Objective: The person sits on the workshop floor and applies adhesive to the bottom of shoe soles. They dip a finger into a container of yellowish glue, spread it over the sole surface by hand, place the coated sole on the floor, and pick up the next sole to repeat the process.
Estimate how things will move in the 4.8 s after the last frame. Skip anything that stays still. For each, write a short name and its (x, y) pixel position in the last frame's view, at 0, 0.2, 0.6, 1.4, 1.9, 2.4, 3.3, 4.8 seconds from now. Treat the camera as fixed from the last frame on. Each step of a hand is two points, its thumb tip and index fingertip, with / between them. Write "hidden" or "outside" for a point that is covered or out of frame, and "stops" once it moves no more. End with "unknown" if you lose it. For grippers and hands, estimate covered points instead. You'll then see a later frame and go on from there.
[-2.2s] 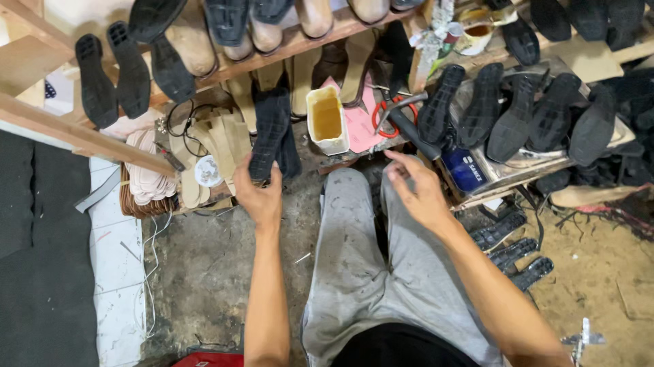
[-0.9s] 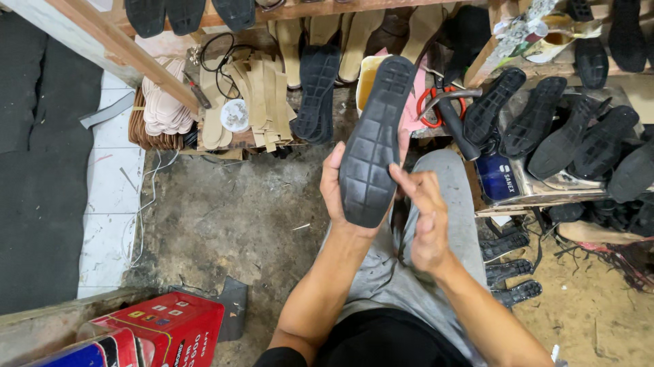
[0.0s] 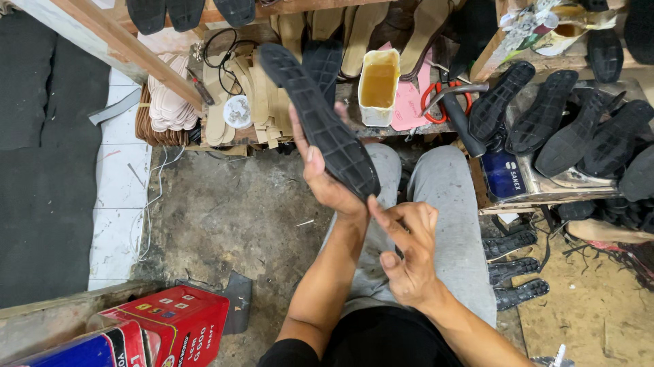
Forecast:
black rubber shoe sole: (321, 122) (301, 135) (329, 199) (347, 212) (345, 207) (334, 194) (366, 158) (311, 200)
left hand: (316, 154)/(295, 107) (317, 179)/(293, 138) (299, 213)/(332, 159) (310, 219)/(352, 156) (322, 209)/(350, 172) (311, 179)/(331, 160) (332, 187)/(351, 135) (299, 165)/(340, 137)
right hand: (381, 256)/(372, 200) (398, 221)/(400, 167) (380, 102)/(382, 81) (463, 179)/(397, 151) (405, 237)/(378, 188) (386, 183)/(373, 158) (419, 235)/(373, 203) (384, 123)/(384, 91)

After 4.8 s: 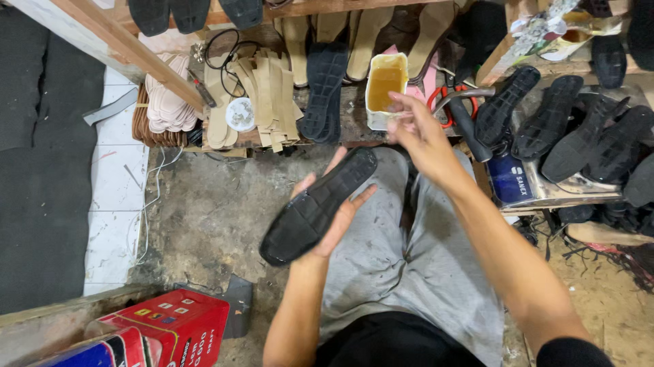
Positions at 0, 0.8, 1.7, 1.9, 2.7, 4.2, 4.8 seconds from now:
black rubber shoe sole: (318, 206) (353, 218) (340, 199) (338, 199) (370, 179) (407, 189) (433, 200)
left hand: (306, 171)/(347, 142) (313, 183)/(363, 160) (321, 178)/(342, 153) (318, 183)/(344, 154) (330, 170)/(372, 132) (348, 164)/(403, 139) (379, 171)/(425, 156)
right hand: (390, 128)/(390, 95) (439, 197)/(395, 153) (390, 127)/(389, 116) (371, 107)/(385, 97) (448, 243)/(388, 209) (413, 214)/(408, 165) (469, 201)/(490, 154)

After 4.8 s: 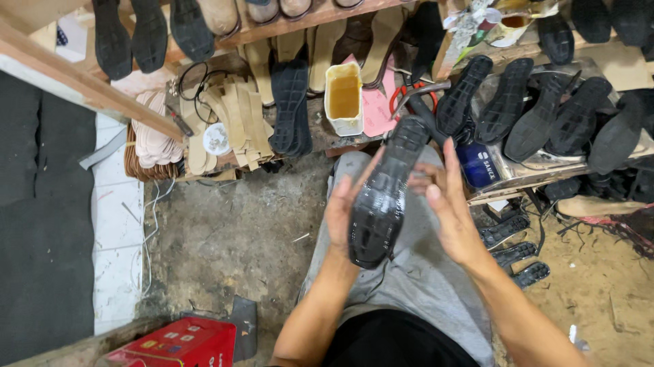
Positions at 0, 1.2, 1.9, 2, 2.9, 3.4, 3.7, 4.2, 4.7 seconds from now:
black rubber shoe sole: (386, 194) (545, 318) (543, 308) stops
black rubber shoe sole: (289, 106) (250, 85) (258, 89) (261, 87) (305, 220) (306, 184) (331, 165) (341, 152) (335, 149)
left hand: (345, 174)/(389, 154) (251, 119)/(242, 93) (258, 112)/(242, 94) (258, 111)/(243, 93) (285, 213)/(300, 201) (283, 189)/(313, 153) (306, 170)/(338, 136) (315, 162)/(344, 119) (310, 161)/(323, 116)
right hand: (433, 191)/(449, 144) (568, 309)/(575, 328) (473, 286)/(482, 281) (481, 272)/(496, 262) (339, 117)/(348, 86) (374, 131)/(358, 132) (414, 173)/(363, 149) (409, 210)/(375, 166) (395, 238)/(367, 189)

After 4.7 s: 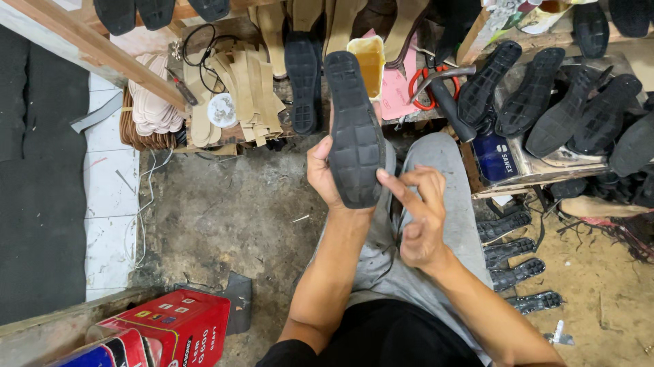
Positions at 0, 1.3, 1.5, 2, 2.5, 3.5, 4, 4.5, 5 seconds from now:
black rubber shoe sole: (355, 131) (314, 198) (322, 198) (341, 201) (345, 187) (347, 142) (342, 128) (307, 127) (303, 183)
left hand: (324, 142)/(341, 94) (280, 189)/(320, 150) (286, 196)/(332, 146) (306, 199)/(338, 175) (312, 183)/(338, 155) (312, 167)/(332, 120) (313, 159)/(331, 99) (306, 160)/(276, 95) (281, 156)/(311, 131)
right hand: (413, 228)/(383, 175) (371, 103)/(383, 96) (433, 125)/(384, 128) (427, 203)/(377, 168) (380, 227)/(357, 185) (405, 189)/(354, 174) (409, 244)/(363, 212) (388, 250)/(369, 195) (371, 135)/(373, 88)

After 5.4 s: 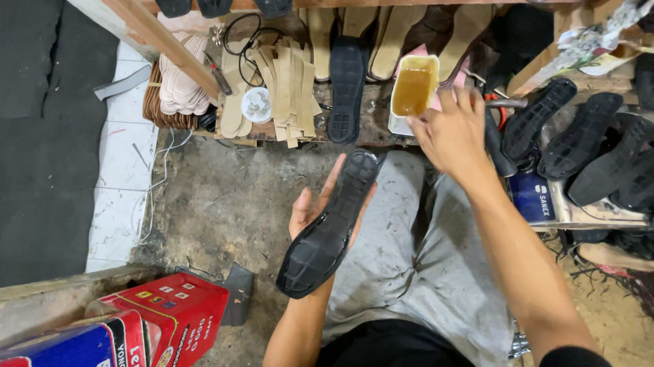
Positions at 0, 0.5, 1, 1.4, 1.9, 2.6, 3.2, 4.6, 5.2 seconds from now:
black rubber shoe sole: (329, 224) (351, 229) (349, 229) (342, 214) (365, 204) (391, 208) (405, 214) (509, 364) outside
left hand: (305, 192)/(346, 157) (325, 197)/(372, 156) (322, 201)/(364, 158) (317, 199)/(347, 162) (333, 196)/(374, 148) (353, 188)/(394, 145) (357, 175)/(413, 152) (471, 292)/(481, 288) (470, 331)/(482, 329)
right hand: (408, 119)/(419, 111) (434, 217)/(405, 180) (392, 243)/(383, 206) (393, 109)/(405, 89) (457, 183)/(406, 152) (423, 268)/(392, 223) (450, 178)/(437, 141) (524, 360)/outside (493, 348)/(513, 354)

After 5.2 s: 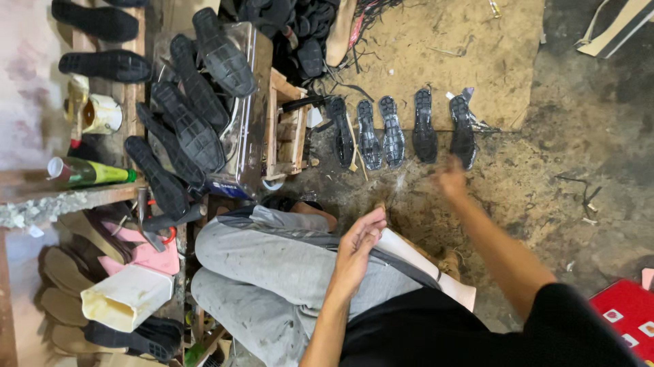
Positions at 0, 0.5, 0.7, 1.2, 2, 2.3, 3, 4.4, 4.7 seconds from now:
black rubber shoe sole: (128, 341) (128, 341) (128, 341) (138, 330) outside outside outside outside outside
left hand: (377, 231)/(381, 212) (323, 267)/(310, 225) (267, 296)/(255, 272) (198, 302)/(179, 320) outside outside/(201, 363) outside/(119, 366) outside outside
right hand: (431, 161)/(443, 137) (273, 201)/(267, 155) (248, 244)/(227, 203) (246, 259)/(211, 247) (183, 277)/(148, 269) (170, 279)/(158, 262) outside/(191, 362) (159, 290)/(150, 272) (127, 343)/(158, 328)

